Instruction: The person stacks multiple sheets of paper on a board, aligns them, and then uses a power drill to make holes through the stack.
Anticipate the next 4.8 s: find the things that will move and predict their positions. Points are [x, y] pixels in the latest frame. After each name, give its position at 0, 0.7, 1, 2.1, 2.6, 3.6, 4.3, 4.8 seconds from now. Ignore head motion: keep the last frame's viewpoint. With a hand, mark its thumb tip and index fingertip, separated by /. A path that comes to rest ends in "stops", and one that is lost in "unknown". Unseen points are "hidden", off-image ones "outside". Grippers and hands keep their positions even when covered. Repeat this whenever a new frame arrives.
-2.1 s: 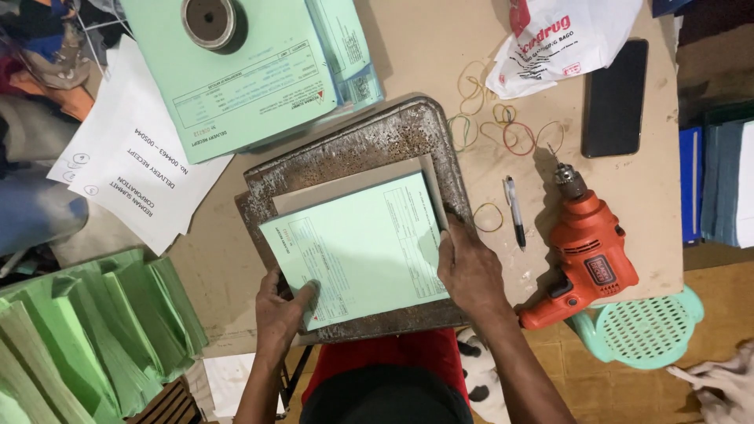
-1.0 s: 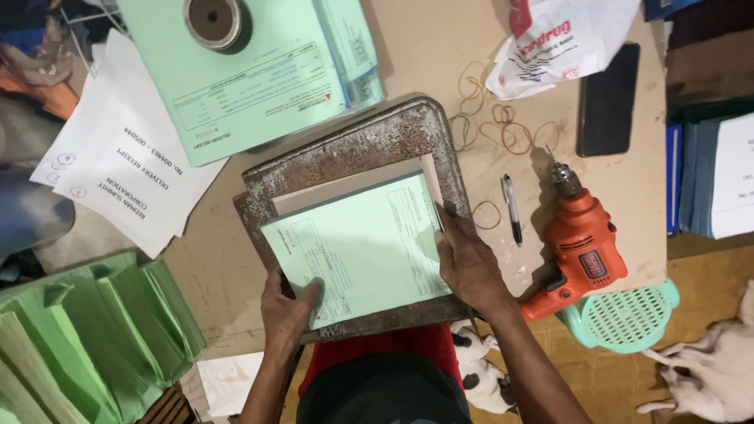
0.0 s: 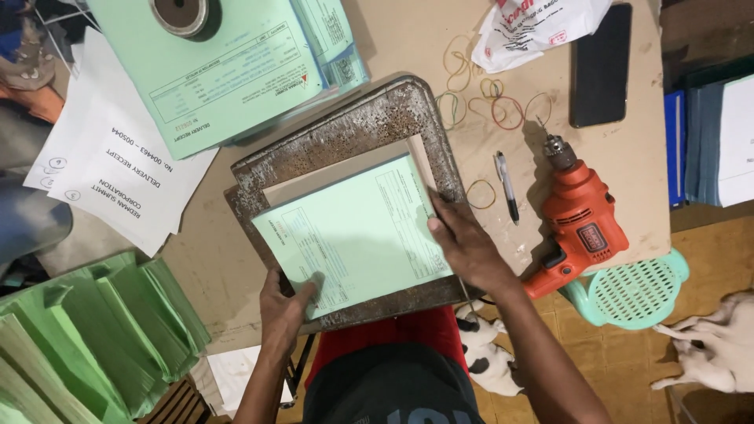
long brown cardboard strip: [438, 224] [462, 210] [448, 224] [456, 221] [448, 224] [452, 218] [348, 169] [357, 178]
left hand: [318, 275]/[299, 262] [297, 299]/[290, 269] [301, 315]/[300, 282] [308, 312]/[309, 280] [300, 281]/[289, 259] [304, 279]/[287, 257] [349, 316]/[356, 307] [350, 298]/[358, 300]
right hand: [434, 218]/[428, 187] [438, 215]/[458, 219] [421, 228]/[430, 211] [441, 221]/[457, 239] [429, 229]/[433, 222] [432, 228]/[442, 216] [376, 170]/[348, 159] [343, 192]/[316, 191]

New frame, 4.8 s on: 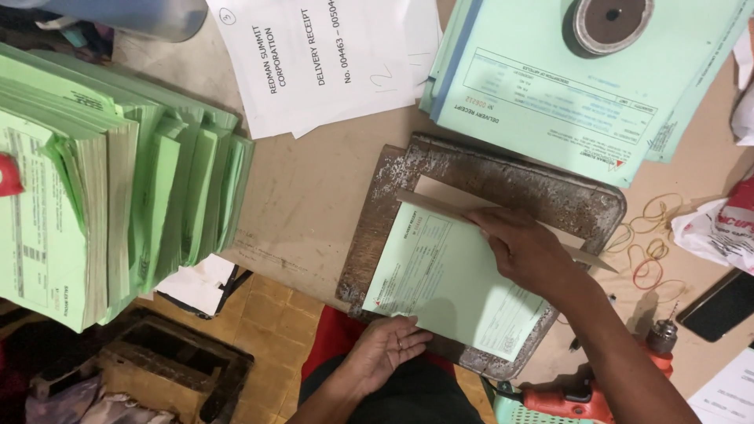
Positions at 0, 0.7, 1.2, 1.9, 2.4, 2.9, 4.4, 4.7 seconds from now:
long brown cardboard strip: [501, 228] [506, 228] [507, 229] [496, 220] [639, 243] [622, 275] stops
left hand: [414, 319]/[416, 324] [407, 312]/[409, 314] [405, 312]/[411, 311] [427, 320]/[430, 320] [370, 299]/[360, 303] [408, 283]/[388, 226] [457, 280]/[476, 245] [492, 307]/[510, 283]
right hand: [490, 236]/[465, 214] [446, 219]/[429, 196] [444, 224]/[429, 196] [504, 242]/[489, 218] [677, 287]/[675, 262] [523, 340]/[532, 322] [511, 336]/[518, 319] [507, 333]/[518, 318]

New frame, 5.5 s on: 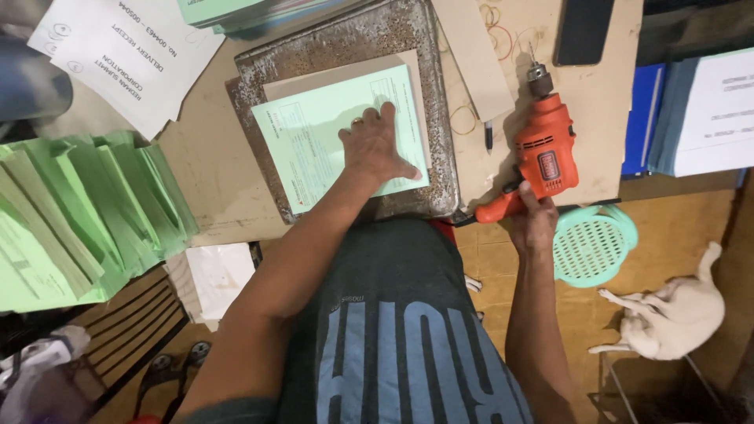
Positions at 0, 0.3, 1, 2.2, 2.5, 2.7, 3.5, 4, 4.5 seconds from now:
orange power drill: [543, 151] [549, 146] [539, 252] [457, 262] [456, 262] [452, 261] [456, 261] [456, 260] [454, 254]
left hand: [413, 178]/[391, 127] [410, 176]/[388, 125] [414, 182]/[391, 118] [423, 182]/[396, 121] [424, 181]/[396, 122] [424, 177]/[395, 122] [397, 131]/[390, 123] [425, 174]/[393, 124] [415, 177]/[395, 125]
right hand: [524, 183]/[530, 178] [553, 176]/[523, 167] [518, 296]/[546, 298] [446, 311]/[489, 277] [448, 313]/[488, 276] [445, 312]/[488, 268] [446, 310]/[490, 267] [446, 313]/[491, 270] [442, 305]/[490, 262]

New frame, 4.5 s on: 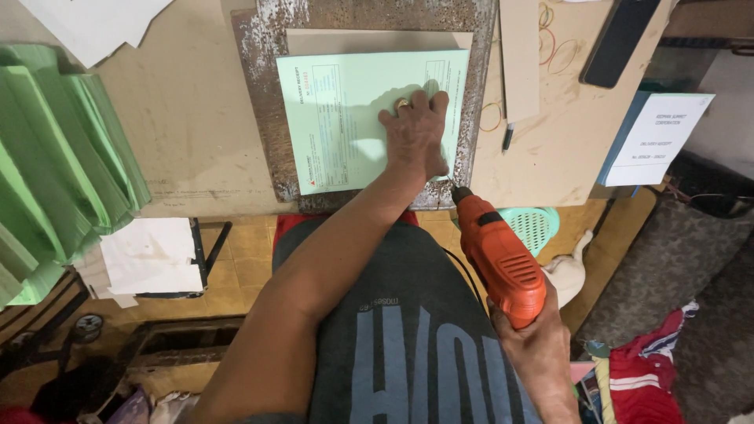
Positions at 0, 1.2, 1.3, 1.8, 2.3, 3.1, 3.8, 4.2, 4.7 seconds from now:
orange power drill: [501, 257] [493, 242] [492, 241] [489, 236] [488, 235] [521, 284] [447, 275] [442, 270] [440, 268]
left hand: [436, 165]/[433, 107] [435, 155]/[433, 110] [431, 150]/[432, 110] [426, 147]/[434, 116] [422, 101]/[426, 107] [443, 167]/[438, 110] [387, 179]/[385, 126] [380, 169]/[390, 116] [380, 169]/[390, 115]
right hand: [494, 308]/[534, 266] [493, 296]/[524, 247] [492, 296]/[524, 244] [494, 289]/[521, 239] [494, 284]/[518, 236] [510, 332]/[552, 296] [445, 330]/[483, 286] [441, 328]/[480, 281] [438, 327]/[472, 278]

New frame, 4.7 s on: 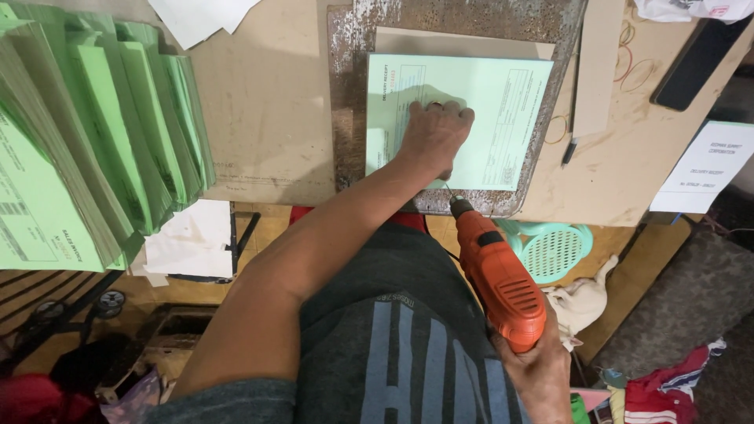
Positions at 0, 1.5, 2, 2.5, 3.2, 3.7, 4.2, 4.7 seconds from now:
orange power drill: [501, 277] [485, 258] [481, 252] [482, 252] [514, 300] [436, 288] [421, 281] [412, 278]
left hand: [441, 174]/[459, 121] [445, 148]/[463, 126] [446, 149]/[461, 128] [445, 151]/[462, 130] [439, 162]/[463, 127] [379, 173]/[390, 143] [380, 156]/[400, 132] [386, 134]/[398, 134]
right hand: [497, 335]/[534, 289] [490, 319]/[521, 264] [484, 312]/[512, 258] [482, 305]/[513, 255] [495, 351]/[538, 332] [444, 348]/[473, 292] [427, 344]/[457, 287] [417, 341]/[448, 282]

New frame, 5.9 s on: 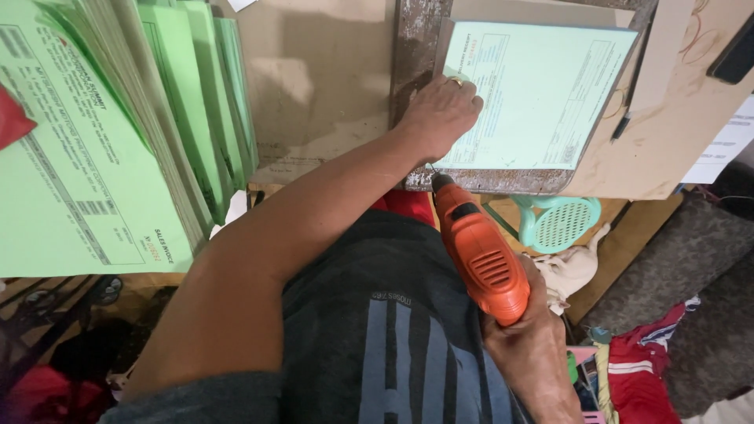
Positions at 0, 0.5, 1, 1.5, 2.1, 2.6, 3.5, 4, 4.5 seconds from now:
orange power drill: [479, 250] [477, 247] [475, 242] [473, 239] [475, 237] [479, 242] [681, 179] [680, 140] [670, 135]
left hand: [445, 122]/[462, 112] [450, 118]/[462, 114] [445, 119]/[461, 117] [441, 126]/[462, 115] [460, 110]/[463, 117] [447, 129]/[463, 117] [472, 171]/[511, 126] [498, 145]/[539, 128] [510, 160]/[523, 121]
right hand: [492, 315]/[517, 251] [483, 306]/[512, 249] [485, 304]/[508, 243] [478, 298]/[504, 242] [483, 289]/[511, 237] [488, 295]/[509, 237] [682, 203]/[649, 188] [698, 166]/[646, 160] [674, 162]/[642, 172]

